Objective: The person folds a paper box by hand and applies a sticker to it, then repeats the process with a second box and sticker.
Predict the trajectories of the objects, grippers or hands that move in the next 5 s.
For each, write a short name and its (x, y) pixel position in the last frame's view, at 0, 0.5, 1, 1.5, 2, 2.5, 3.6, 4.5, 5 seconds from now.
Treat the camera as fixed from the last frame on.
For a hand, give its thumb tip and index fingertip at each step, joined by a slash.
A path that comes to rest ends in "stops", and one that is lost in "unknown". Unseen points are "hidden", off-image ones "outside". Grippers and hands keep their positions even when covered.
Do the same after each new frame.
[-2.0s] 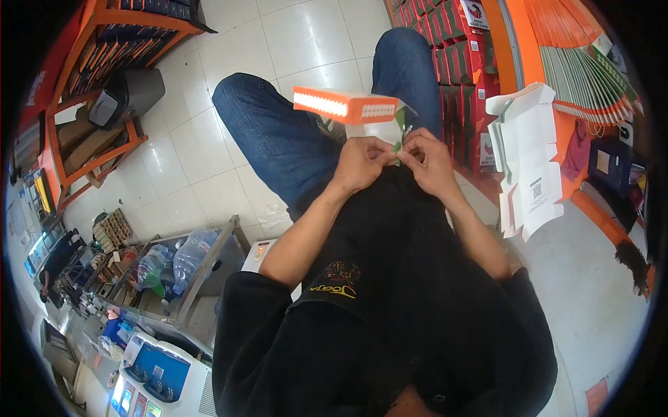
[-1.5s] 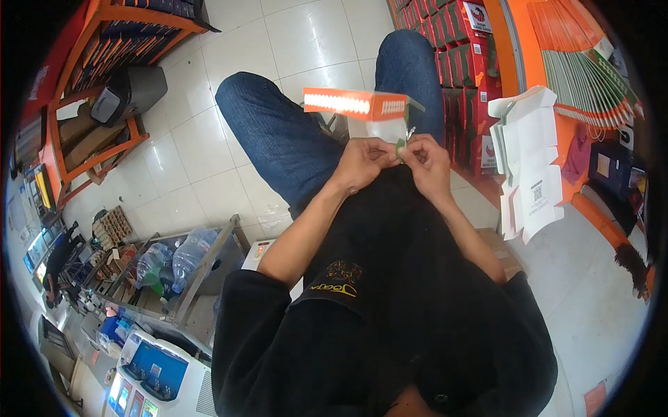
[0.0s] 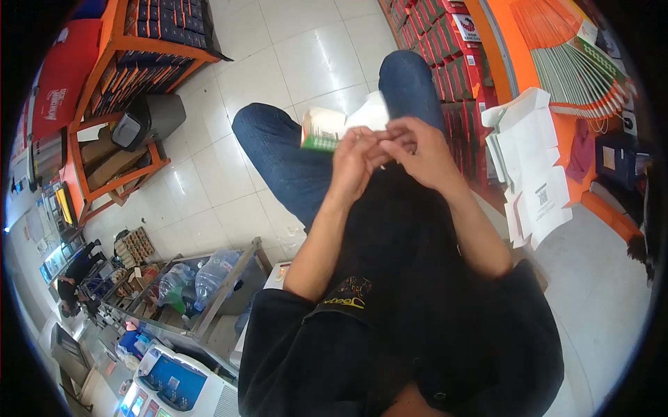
orange, green and yellow paper box: (344, 125) (336, 76) (336, 76) (342, 91) (370, 94) (350, 44) (352, 30) (353, 168) (362, 178)
left hand: (372, 135)/(372, 128) (393, 140)/(379, 142) (357, 103)/(348, 105) (338, 35)/(330, 42) (332, 30)/(334, 31) outside (361, 139)/(359, 116) (344, 159)/(351, 167) (352, 181)/(353, 187)
right hand: (385, 146)/(390, 129) (408, 133)/(408, 131) (385, 109)/(411, 76) (373, 96)/(405, 70) (360, 34)/(369, 26) outside (389, 136)/(384, 118) (358, 178)/(361, 164) (365, 193)/(368, 178)

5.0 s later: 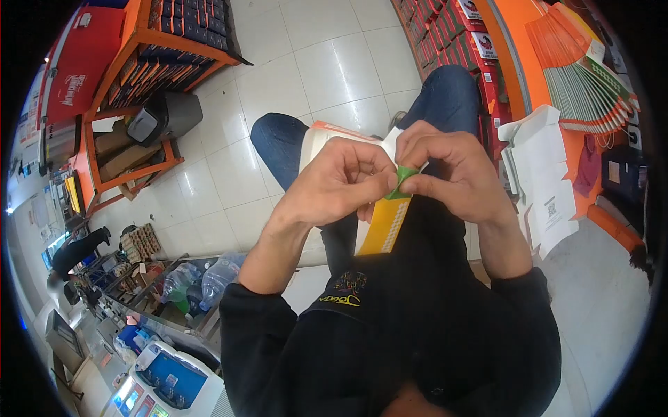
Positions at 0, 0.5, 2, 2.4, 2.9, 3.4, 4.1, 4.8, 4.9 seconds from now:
orange, green and yellow paper box: (378, 188) (402, 205) (411, 120) (407, 117) (405, 176) (389, 140) (345, 131) (401, 152) (404, 153)
left hand: (391, 182)/(391, 188) (394, 185)/(403, 187) (391, 178)/(396, 181) (387, 174)/(397, 177) (390, 187)/(393, 180) (361, 155)/(361, 154) (410, 181)/(394, 146) (425, 196)/(429, 198) (429, 197)/(433, 199)
right hand: (404, 193)/(406, 180) (409, 195)/(411, 172) (417, 186)/(421, 180) (414, 178)/(422, 175) (409, 184)/(413, 168) (423, 151)/(421, 143) (402, 150)/(396, 142) (436, 188)/(443, 187) (440, 193)/(449, 193)

